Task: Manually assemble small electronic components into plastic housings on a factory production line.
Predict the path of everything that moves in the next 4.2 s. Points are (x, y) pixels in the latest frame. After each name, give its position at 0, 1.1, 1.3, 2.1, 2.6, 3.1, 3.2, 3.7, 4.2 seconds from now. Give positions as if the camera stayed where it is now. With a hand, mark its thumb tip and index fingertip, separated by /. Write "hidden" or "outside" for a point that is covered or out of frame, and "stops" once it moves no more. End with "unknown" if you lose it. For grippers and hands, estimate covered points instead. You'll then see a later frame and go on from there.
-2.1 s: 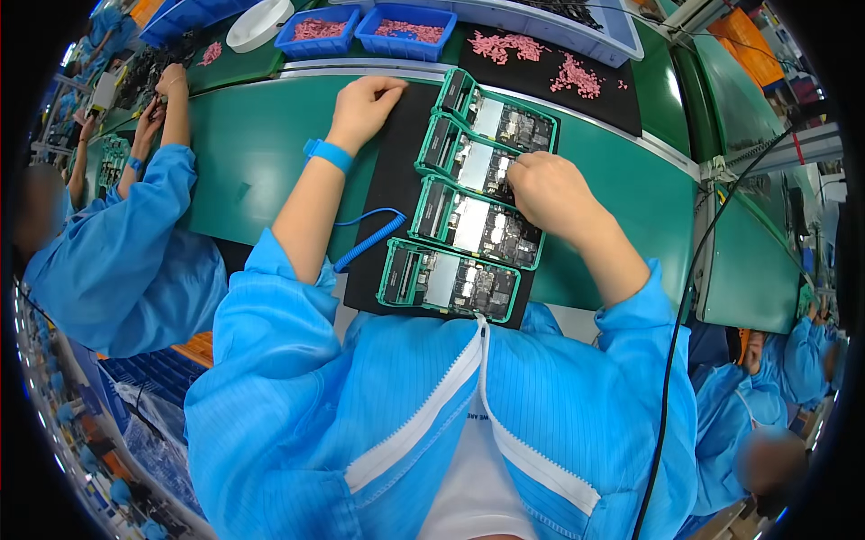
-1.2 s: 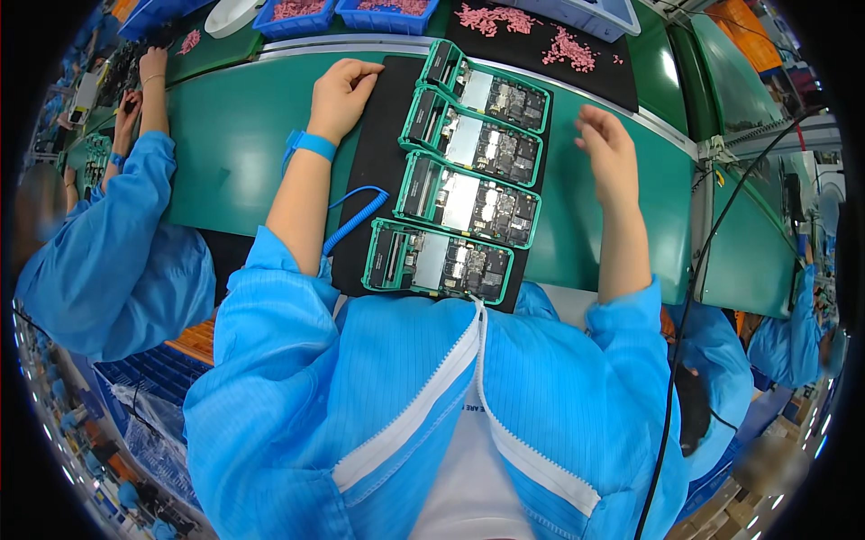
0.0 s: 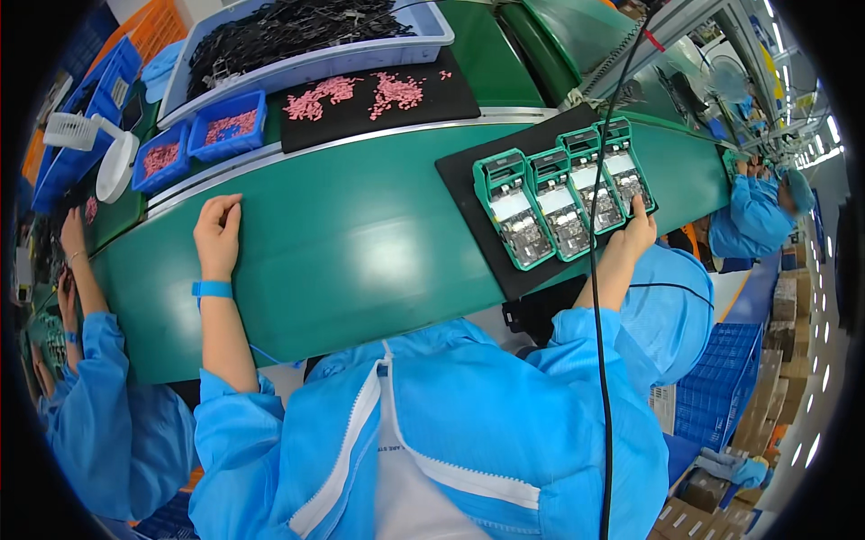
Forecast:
black tray with four green housings: (554, 200) (588, 178) (584, 167) (595, 175) stops
left hand: (235, 205)/(238, 198) (243, 190)/(246, 182) (240, 193)/(242, 186) (236, 211)/(235, 203) (168, 459)/(179, 461) unknown
right hand: (636, 193)/(641, 194) (647, 194)/(659, 211) (644, 179)/(659, 197) (420, 132)/(415, 122) (407, 108)/(394, 99) (404, 104)/(392, 97) (408, 105)/(397, 99) (413, 87)/(409, 83) (404, 101)/(403, 96)

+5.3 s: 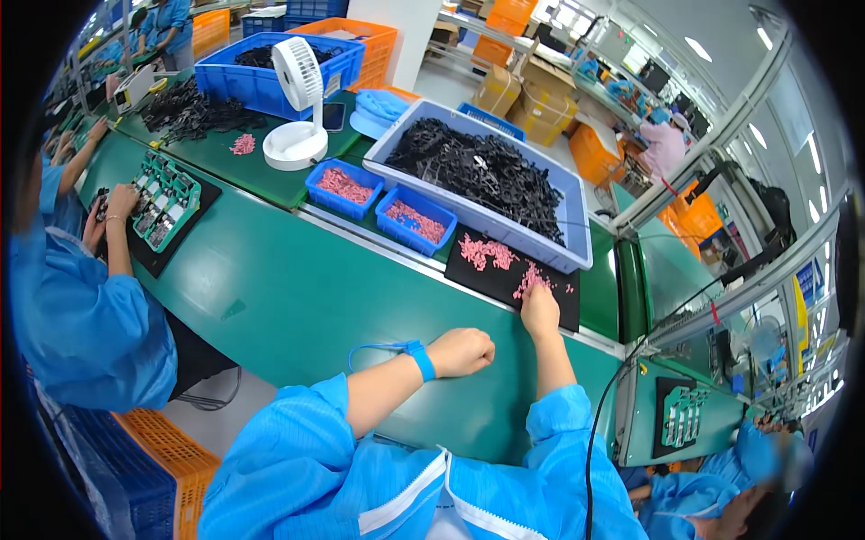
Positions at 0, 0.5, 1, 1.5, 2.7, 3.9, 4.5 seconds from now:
left hand: (485, 362)/(483, 360) (492, 363)/(490, 360) (497, 364)/(494, 361) (505, 357)/(503, 355) (495, 337)/(491, 336) (506, 354)/(501, 351) (495, 318)/(494, 316)
right hand: (526, 295)/(529, 296) (511, 346)/(514, 347) (513, 352)/(516, 352) (527, 345)/(526, 347) (518, 341)/(516, 341) (512, 347)/(514, 349) (503, 314)/(507, 314)

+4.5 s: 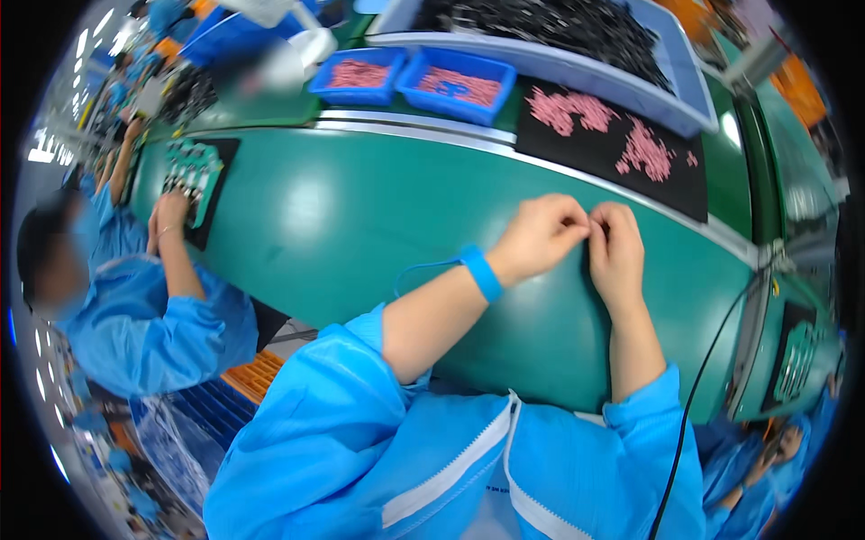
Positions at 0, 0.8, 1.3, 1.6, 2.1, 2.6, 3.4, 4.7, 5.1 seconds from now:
left hand: (580, 229)/(579, 224) (580, 243)/(577, 237) (587, 281)/(580, 276) (537, 311)/(531, 304) (511, 424)/(515, 420) (577, 465)/(581, 466) (615, 411)/(620, 414) (556, 472)/(557, 471) (546, 481)/(545, 479)
right hand: (592, 222)/(597, 222) (592, 233)/(595, 234) (607, 261)/(609, 263) (606, 262)/(607, 264) (466, 204)/(467, 199) (628, 261)/(630, 252) (642, 242)/(643, 236) (601, 302)/(607, 305) (601, 306)/(606, 307)

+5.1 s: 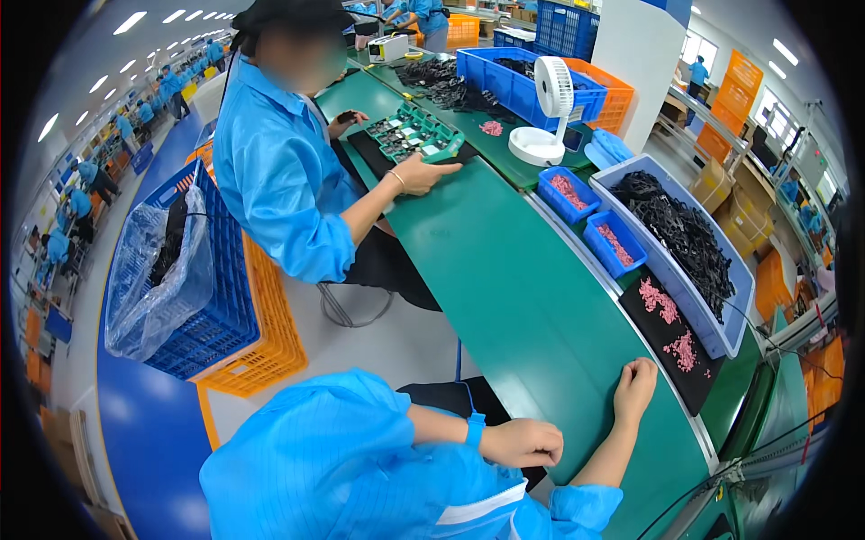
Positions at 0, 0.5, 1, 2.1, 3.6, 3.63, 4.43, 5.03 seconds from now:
black tray with four green housings: (409, 140) (409, 140) (490, 246) (546, 364) (578, 384) (579, 383) (572, 380) (572, 380)
left hand: (548, 463)/(549, 460) (536, 374)/(537, 370) (468, 184)/(466, 183) (482, 411)/(484, 408) (519, 439)/(520, 442) (517, 439)/(518, 442) (672, 358)/(678, 352) (654, 368)/(652, 366)
right hand: (628, 369)/(632, 370) (628, 362)/(631, 363) (630, 349)/(633, 351) (644, 357)/(646, 358) (663, 362)/(661, 350) (664, 362)/(662, 350) (668, 364)/(667, 354) (672, 362)/(671, 353)

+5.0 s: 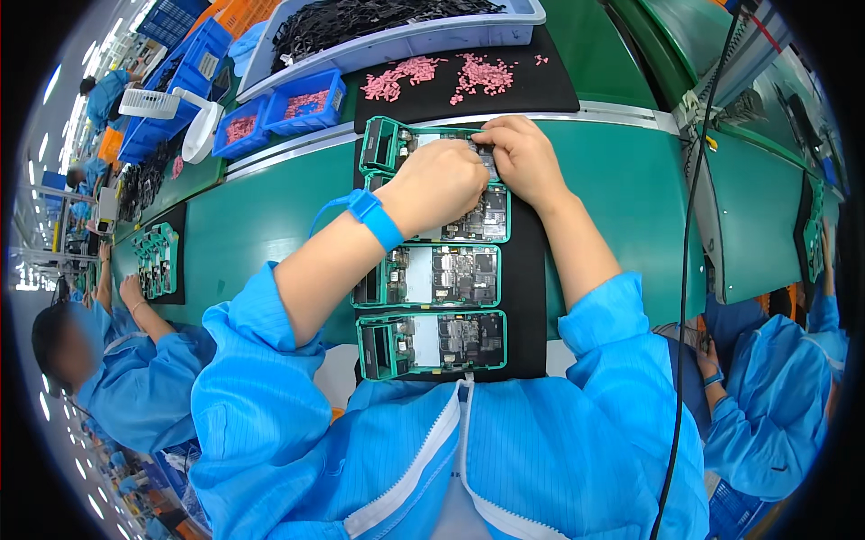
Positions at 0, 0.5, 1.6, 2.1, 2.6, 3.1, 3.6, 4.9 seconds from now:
left hand: (473, 191)/(468, 190) (468, 217)/(462, 212) (463, 77)/(461, 75) (467, 86)/(469, 88) (475, 154)/(472, 147) (460, 263)/(456, 261) (463, 268)/(457, 266) (434, 293)/(435, 289)
right hand: (497, 144)/(482, 139) (497, 150)/(481, 143) (495, 89)/(502, 87) (509, 96)/(505, 86) (526, 192)/(533, 192) (527, 210)/(530, 207) (527, 232)/(530, 230) (473, 361)/(457, 344)

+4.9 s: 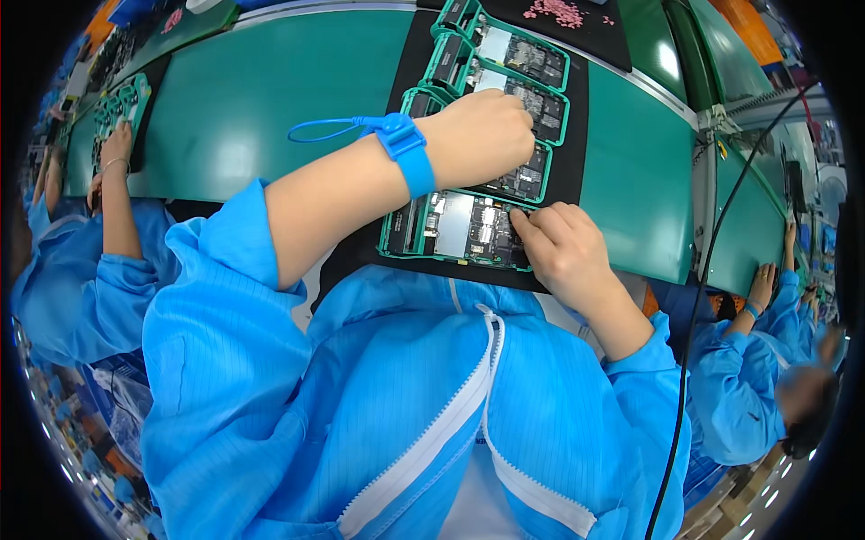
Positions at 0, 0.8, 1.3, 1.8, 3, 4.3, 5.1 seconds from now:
black tray with four green housings: (480, 148) (480, 148) (480, 148) (480, 148) (480, 148) (480, 148) (508, 142)
black tray with four green housings: (124, 115) (124, 115) (124, 115) (124, 115) (124, 115) (124, 115) (195, 128)
left hand: (501, 153)/(501, 149) outside outside outside (534, 53)/(546, 60) (94, 98)/(103, 71) (148, 86)/(135, 91)
right hand: (531, 241)/(521, 215) outside outside outside (593, 94)/(596, 95) (585, 98)/(572, 72) (634, 99)/(632, 99)

